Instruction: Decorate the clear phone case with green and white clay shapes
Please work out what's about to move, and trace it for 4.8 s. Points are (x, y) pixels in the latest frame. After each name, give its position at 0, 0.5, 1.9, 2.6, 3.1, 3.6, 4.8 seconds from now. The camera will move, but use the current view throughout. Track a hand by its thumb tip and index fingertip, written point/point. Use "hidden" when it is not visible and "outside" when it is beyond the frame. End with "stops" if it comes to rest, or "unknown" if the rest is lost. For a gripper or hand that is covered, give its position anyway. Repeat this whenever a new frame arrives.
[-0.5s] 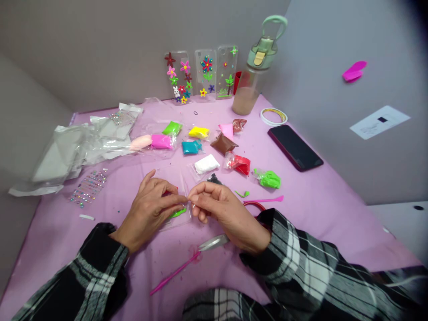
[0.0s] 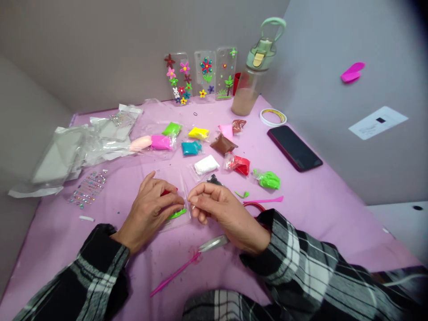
small white clay piece: (193, 206) (193, 204) (194, 204) (189, 195) (175, 213) stops
left hand: (180, 201)/(183, 204) (177, 205)/(182, 208) (164, 199)/(173, 194) (164, 208)/(157, 211) (179, 219)/(178, 212) (172, 216)/(175, 223) (163, 212)/(165, 216)
right hand: (189, 198)/(190, 202) (189, 196)/(191, 202) (189, 196)/(192, 199) (186, 193)/(186, 196) (170, 214)/(182, 213) (172, 219)/(184, 212) (174, 212)/(179, 222)

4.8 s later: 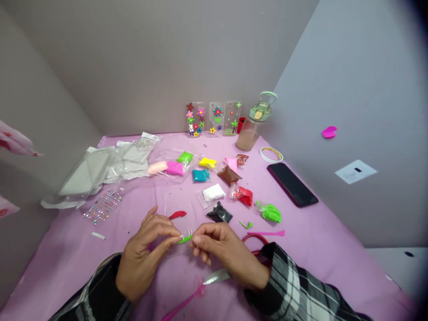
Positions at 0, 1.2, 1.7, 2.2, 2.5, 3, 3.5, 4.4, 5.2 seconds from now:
left hand: (176, 235)/(179, 239) (185, 242)/(189, 243) (179, 233)/(183, 236) (178, 231)/(184, 235) (181, 231)/(186, 234) (181, 228)/(187, 232) (181, 228)/(186, 233) (182, 225)/(188, 227) (185, 223)/(187, 220)
right hand: (190, 235)/(191, 247) (190, 245)/(192, 250) (198, 222)/(197, 237) (196, 227)/(195, 236) (193, 231)/(192, 239) (195, 240)/(188, 241) (195, 245)/(184, 238) stops

